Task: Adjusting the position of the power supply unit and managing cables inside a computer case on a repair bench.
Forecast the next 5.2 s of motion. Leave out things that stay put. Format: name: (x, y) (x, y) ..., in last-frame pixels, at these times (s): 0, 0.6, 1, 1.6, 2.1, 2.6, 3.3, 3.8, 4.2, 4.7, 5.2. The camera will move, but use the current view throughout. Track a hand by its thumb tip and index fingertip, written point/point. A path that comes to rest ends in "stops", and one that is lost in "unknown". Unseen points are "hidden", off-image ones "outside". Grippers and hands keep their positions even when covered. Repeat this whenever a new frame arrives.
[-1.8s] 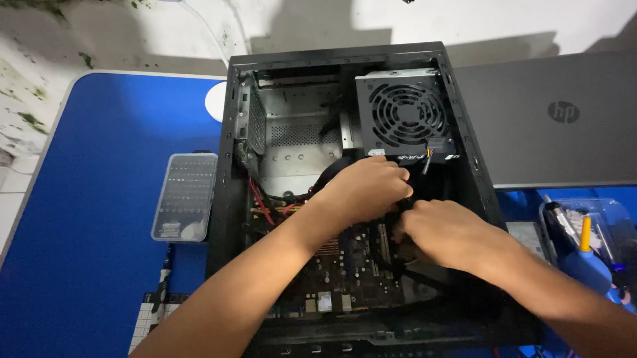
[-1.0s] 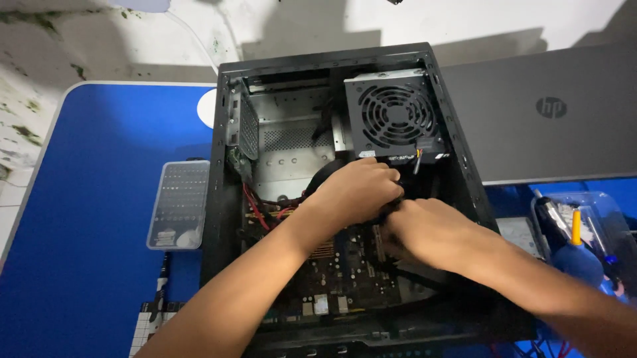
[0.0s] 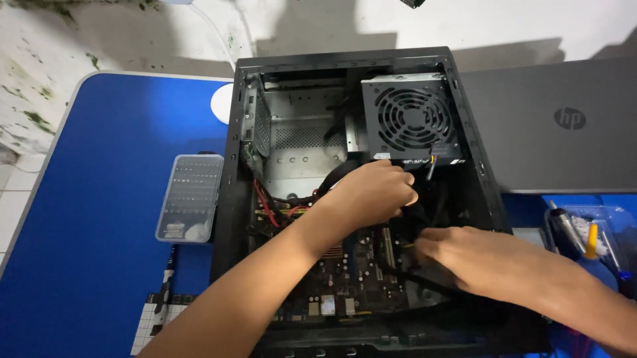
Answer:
left hand: (395, 211)/(400, 206) (396, 211)/(402, 206) (396, 208)/(399, 209) (395, 216)/(398, 201) (395, 211)/(398, 202) (395, 211)/(399, 203) (394, 206)/(398, 205) (396, 203)/(399, 204) (398, 205)/(399, 204) (394, 203)/(398, 205) (390, 199)/(395, 210)
right hand: (449, 267)/(424, 269) (425, 261)/(404, 258) (422, 270)/(419, 267) (417, 282)/(430, 289) (412, 282)/(424, 287) (415, 281)/(425, 289) (423, 283)/(428, 291) (417, 278)/(423, 289) (421, 282)/(427, 298) (418, 276)/(423, 291) (409, 278)/(411, 285)

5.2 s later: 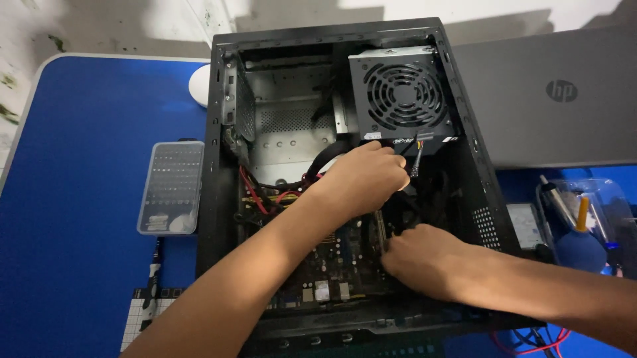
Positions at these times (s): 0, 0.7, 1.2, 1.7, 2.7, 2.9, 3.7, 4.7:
black power supply cable bundle: (404, 197) (413, 195) (425, 168) (414, 180) (391, 176) (389, 176) (378, 184) (374, 185)
left hand: (382, 181)/(387, 192) (405, 185)/(401, 175) (416, 147)/(421, 131) (398, 168)/(398, 168) (350, 154)/(348, 159) (350, 158)/(348, 164) (362, 172)/(352, 168) (358, 195)/(354, 178)
right hand: (403, 260)/(404, 266) (452, 213)/(422, 200) (424, 162)/(434, 116) (418, 185)/(416, 178) (410, 172)/(390, 157) (405, 180)/(387, 168) (388, 186)/(381, 184) (383, 192)/(380, 189)

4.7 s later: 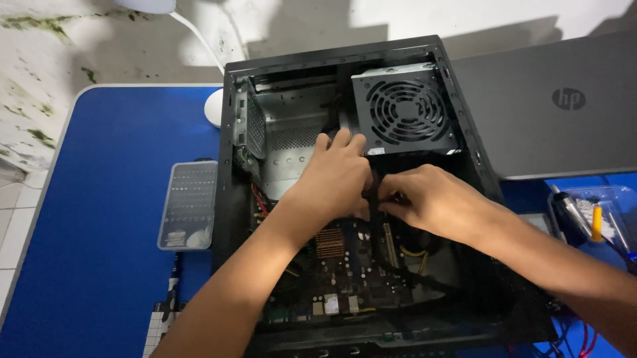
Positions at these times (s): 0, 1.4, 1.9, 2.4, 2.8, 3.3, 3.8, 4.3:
left hand: (363, 209)/(358, 193) (371, 215)/(368, 214) (367, 215)/(365, 209) (369, 210)/(369, 215) (374, 212)/(369, 219) (366, 208)/(361, 211) (365, 212)/(363, 212) (369, 208)/(367, 204)
right hand: (387, 206)/(384, 203) (397, 211)/(398, 211) (391, 208)/(396, 208) (398, 206)/(397, 206) (397, 211)/(393, 206) stops

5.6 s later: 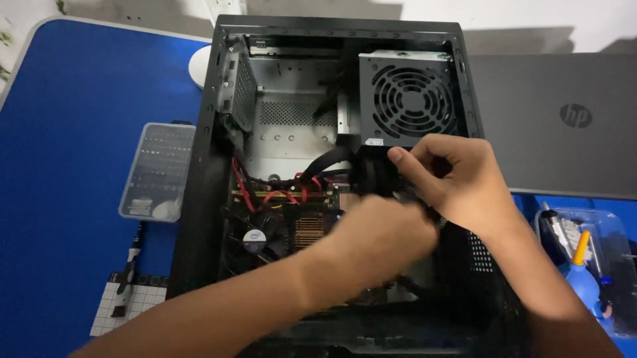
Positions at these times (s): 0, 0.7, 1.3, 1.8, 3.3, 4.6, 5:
black power supply cable bundle: (380, 181) (396, 195) (409, 190) (419, 225) (413, 232) (407, 184) (409, 173)
left hand: (397, 238)/(402, 246) (398, 256)/(401, 259) (412, 216)/(424, 207) (423, 211)/(422, 201) (417, 177)/(422, 193) (434, 247)/(424, 241) (461, 215)/(433, 230)
right hand: (398, 149)/(406, 176) (398, 155)/(422, 185) (449, 117)/(435, 152) (449, 115)/(436, 149) (434, 123)/(428, 155) (435, 126)/(429, 158) (435, 128)/(428, 159)

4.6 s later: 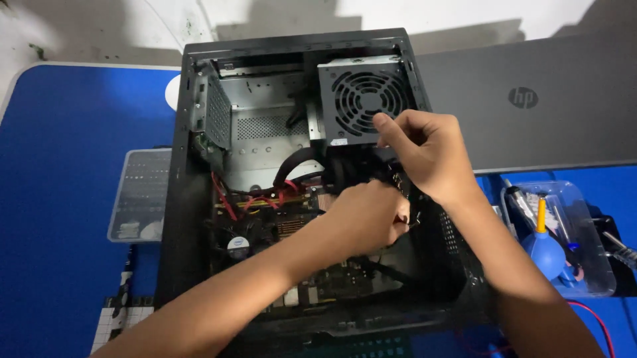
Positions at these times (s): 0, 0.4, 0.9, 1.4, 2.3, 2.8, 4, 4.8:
black power supply cable bundle: (370, 175) (368, 164) (386, 174) (387, 195) (386, 204) stops
left hand: (405, 231)/(396, 227) (420, 196)/(397, 214) (403, 187)/(407, 185) (398, 185)/(401, 187) (393, 181)/(391, 180) (398, 179)/(390, 178) (414, 173)/(416, 170) (399, 182)/(397, 180)
right hand: (383, 120)/(382, 148) (383, 121)/(381, 149) (426, 160)/(414, 164) (412, 184)/(415, 160) (405, 185)/(400, 178) (424, 164)/(420, 163) stops

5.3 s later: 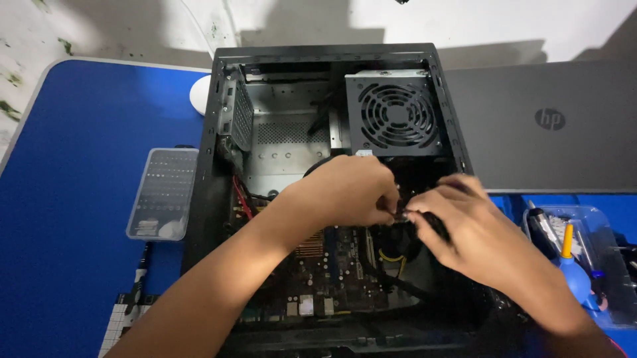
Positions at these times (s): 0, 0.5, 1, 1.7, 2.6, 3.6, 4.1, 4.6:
black power supply cable bundle: (400, 214) (389, 209) (377, 202) (379, 198) (377, 199) (379, 194) (380, 190) (385, 195)
left hand: (391, 217)/(384, 219) (369, 222)/(366, 224) (356, 204)/(358, 202) (358, 204)/(361, 198) (357, 204)/(358, 196) (364, 178)/(361, 184) (368, 180)/(367, 176) (370, 186)/(368, 183)
right hand: (412, 222)/(410, 213) (395, 241)/(386, 234) (380, 240)/(376, 246) (383, 249)/(392, 247) (386, 246)/(391, 245) (381, 252)/(370, 248) (376, 245)/(387, 233) (421, 243)/(415, 256)

